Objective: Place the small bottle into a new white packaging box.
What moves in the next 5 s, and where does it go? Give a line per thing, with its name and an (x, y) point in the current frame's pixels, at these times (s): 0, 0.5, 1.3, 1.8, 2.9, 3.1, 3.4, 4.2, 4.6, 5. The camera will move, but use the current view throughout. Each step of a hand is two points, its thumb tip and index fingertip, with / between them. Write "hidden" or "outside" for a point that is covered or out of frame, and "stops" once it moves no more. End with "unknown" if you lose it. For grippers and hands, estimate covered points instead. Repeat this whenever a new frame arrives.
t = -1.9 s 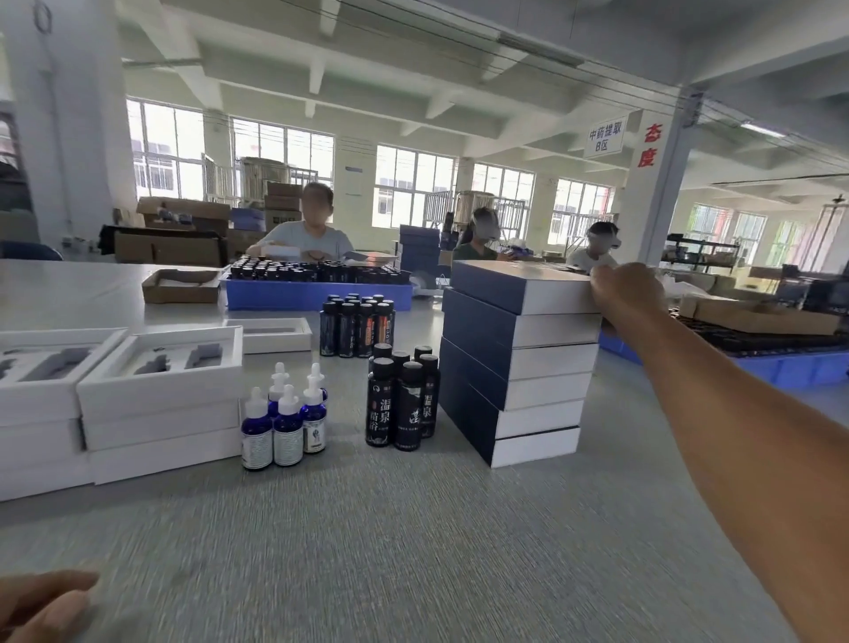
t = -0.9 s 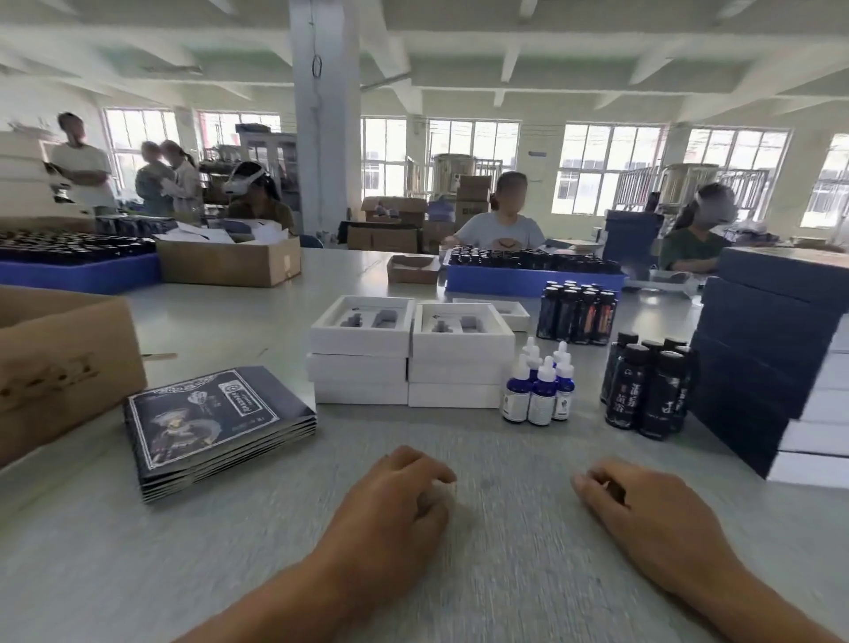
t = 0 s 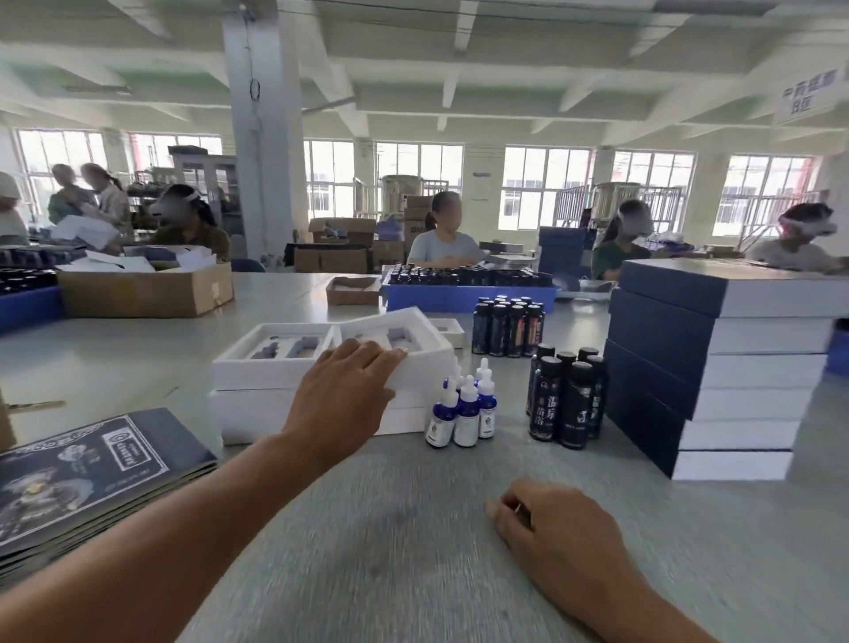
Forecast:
white box tray with insert: (395, 347) (385, 545) (353, 557) (362, 564) (410, 577) (429, 583) (418, 582) (419, 583) stops
small blue dropper bottle: (442, 418) (442, 418) (354, 441) (474, 443) (581, 513) (470, 562) (403, 578) (389, 610) (396, 611) (384, 605)
left hand: (391, 399)/(399, 350) outside/(399, 609) (368, 617)/(379, 578) (295, 527)/(332, 509) (331, 499)/(328, 463) (339, 511)/(335, 471) (339, 510)/(340, 471) (343, 509)/(346, 468) (345, 509)/(346, 468) (360, 511)/(346, 466)
right hand: (485, 497)/(494, 510) (483, 501)/(494, 509) (365, 432)/(358, 424) (432, 459)/(452, 447) (582, 572)/(579, 504) outside/(465, 553) outside/(388, 571) outside/(384, 607) (383, 640)/(383, 613) outside/(389, 612)

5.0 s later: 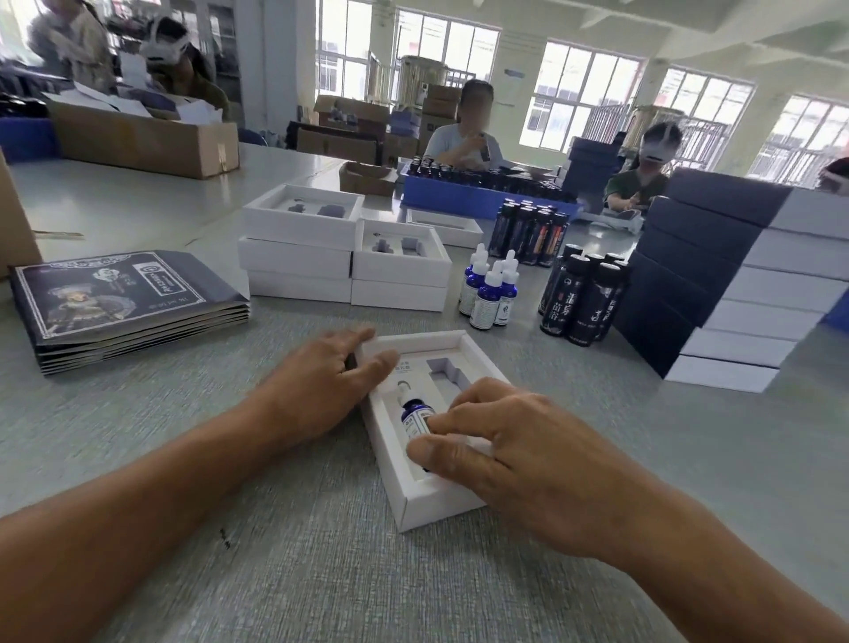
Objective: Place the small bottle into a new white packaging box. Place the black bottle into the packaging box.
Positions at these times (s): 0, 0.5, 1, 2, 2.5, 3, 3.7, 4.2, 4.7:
white box tray with insert: (438, 422) (451, 426) (456, 417) (455, 422) (455, 427) (451, 427) (457, 425) (455, 423) (450, 427)
black bottle: (596, 304) (596, 304) (596, 304) (598, 308) (531, 349) (491, 394) (475, 409) (476, 404) (478, 395)
right hand: (416, 440)/(422, 426) (579, 354)/(573, 354) (568, 322)/(597, 336) (573, 338)/(592, 337) (540, 386)/(556, 358) (479, 422)/(500, 380) (514, 387)/(518, 413) (481, 443)/(492, 401) (473, 432)/(501, 423)

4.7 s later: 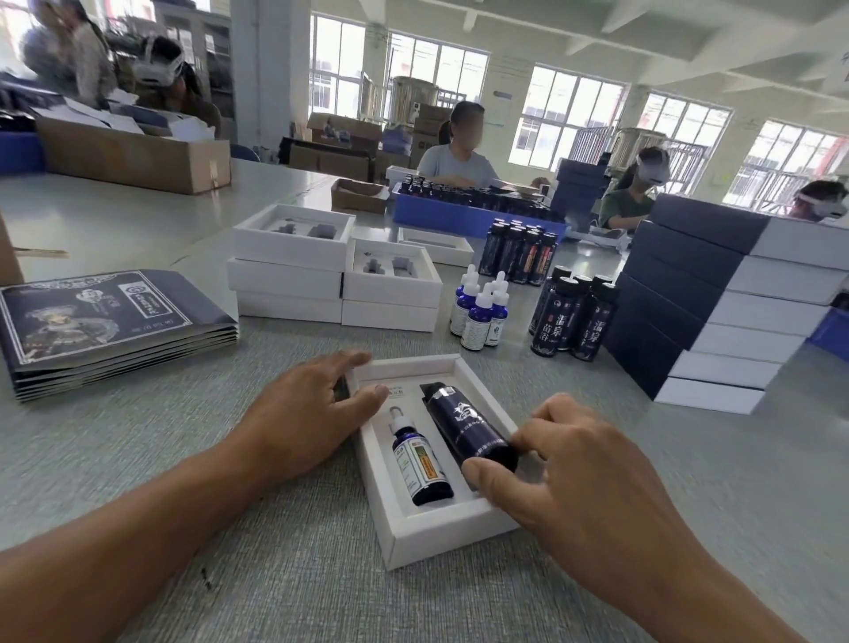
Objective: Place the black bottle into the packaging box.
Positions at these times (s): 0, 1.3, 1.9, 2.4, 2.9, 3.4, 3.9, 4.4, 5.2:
black bottle: (468, 426) (478, 412) (460, 421) (460, 421) (457, 422) (450, 423) (467, 429) (458, 423) (455, 429)
right hand: (464, 465)/(492, 452) (478, 465)/(481, 403) (468, 472)/(474, 415) (451, 463)/(468, 400) (435, 459)/(466, 408) (464, 439)/(468, 410) (498, 406)/(475, 408) (483, 424)/(491, 423) (475, 439)/(485, 433)

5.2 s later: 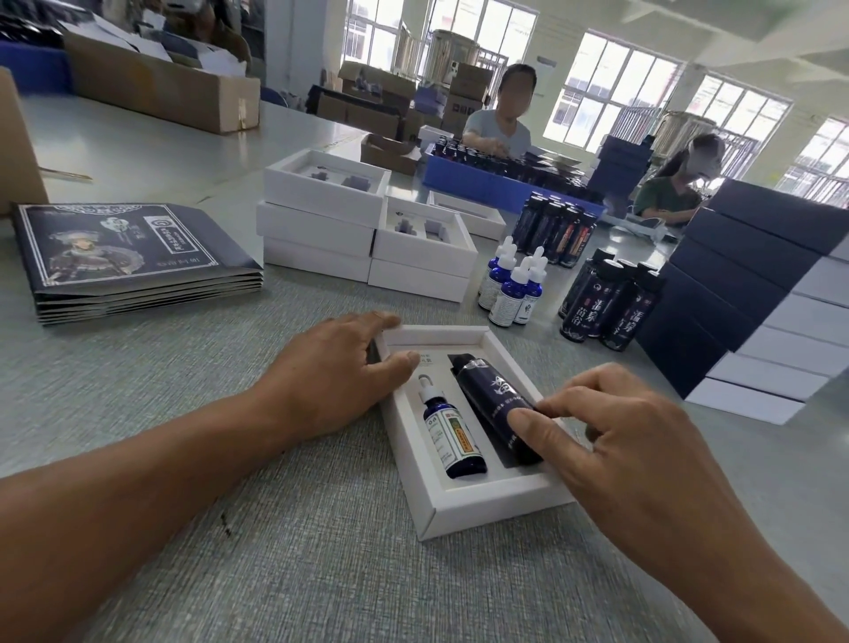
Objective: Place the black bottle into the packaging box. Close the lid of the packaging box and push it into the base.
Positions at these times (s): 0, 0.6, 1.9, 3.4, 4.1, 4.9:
white box tray with insert: (475, 424) (466, 428) (481, 430) (516, 433) (544, 435) (548, 436)
black bottle: (497, 406) (498, 398) (609, 416) stops
navy printed box sleeve: (130, 245) (130, 245) (130, 245) (178, 265) (364, 367) (374, 328)
left hand: (419, 351)/(402, 307) (418, 351)/(404, 306) (421, 353)/(407, 308) (290, 303)/(243, 314) (335, 328)/(307, 301) (303, 239)/(304, 228)
right hand: (516, 419)/(519, 413) (509, 446)/(505, 410) (558, 452)/(554, 364) (606, 454)/(598, 420) (629, 420)/(606, 402) (628, 419)/(611, 399)

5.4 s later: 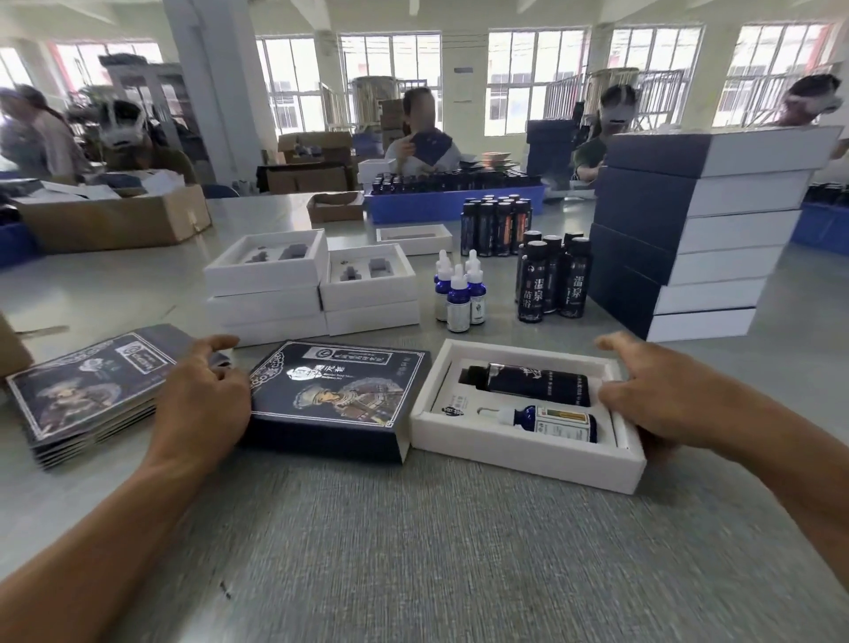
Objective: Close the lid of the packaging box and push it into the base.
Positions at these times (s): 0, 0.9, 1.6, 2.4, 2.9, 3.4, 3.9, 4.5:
white box tray with insert: (528, 411) (538, 426) (443, 458) (355, 517) (348, 490) (355, 464) (366, 476) (362, 446)
navy printed box sleeve: (332, 395) (347, 397) (313, 385) (332, 372) (339, 369) (343, 371) (355, 376) (360, 374)
left hand: (242, 367)/(241, 336) (253, 369)/(261, 342) (252, 356)/(234, 352) (310, 356)/(293, 333) (313, 357)/(298, 335) (319, 356)/(305, 336) (327, 359)/(320, 339) (309, 359)/(311, 337)
right hand: (592, 385)/(584, 342) (596, 406)/(575, 360) (550, 500)/(524, 417) (441, 618)/(454, 509) (418, 567)/(417, 453) (417, 545)/(414, 415) (437, 574)/(433, 374) (425, 538)/(418, 407)

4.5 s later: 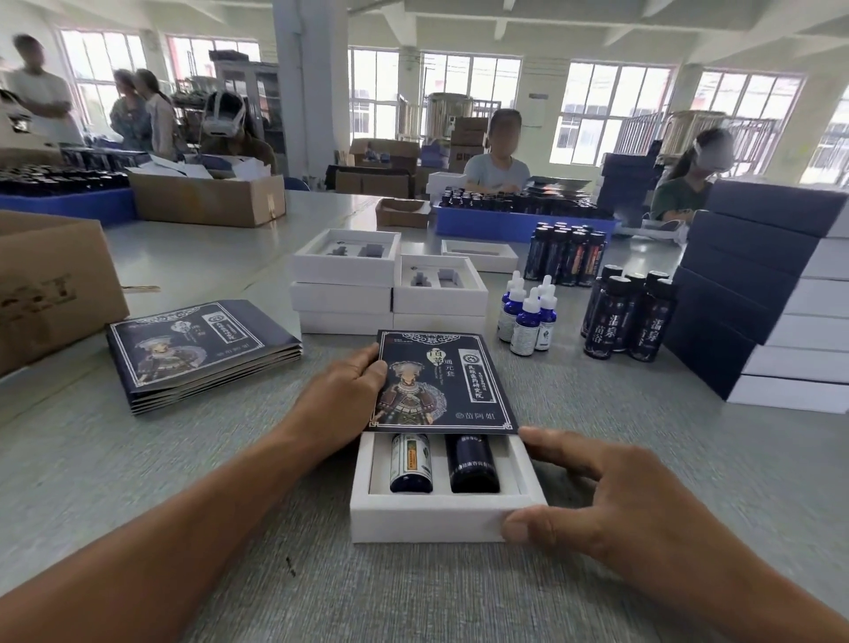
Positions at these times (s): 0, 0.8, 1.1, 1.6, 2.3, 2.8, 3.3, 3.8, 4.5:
white box tray with insert: (444, 453) (451, 457) (452, 439) (448, 429) (451, 426) (455, 425) (457, 429) (457, 452) (464, 452)
navy printed box sleeve: (440, 381) (447, 385) (447, 385) (449, 387) (448, 387) (451, 392) (455, 394) (452, 415) (452, 417)
left hand: (382, 357)/(383, 335) (385, 355)/(398, 362) (386, 358)/(392, 348) (385, 356)/(393, 342) (386, 358)/(395, 343) (389, 359)/(397, 343) (391, 367)/(402, 354) (375, 348)/(379, 343) (368, 350)/(376, 343)
right hand: (508, 561)/(500, 425) (523, 546)/(508, 401) (513, 511)/(506, 397) (503, 485)/(499, 407) (504, 472)/(498, 407) (507, 468)/(508, 417) (520, 470)/(514, 420) (539, 493)/(523, 435) (547, 483)/(528, 428)

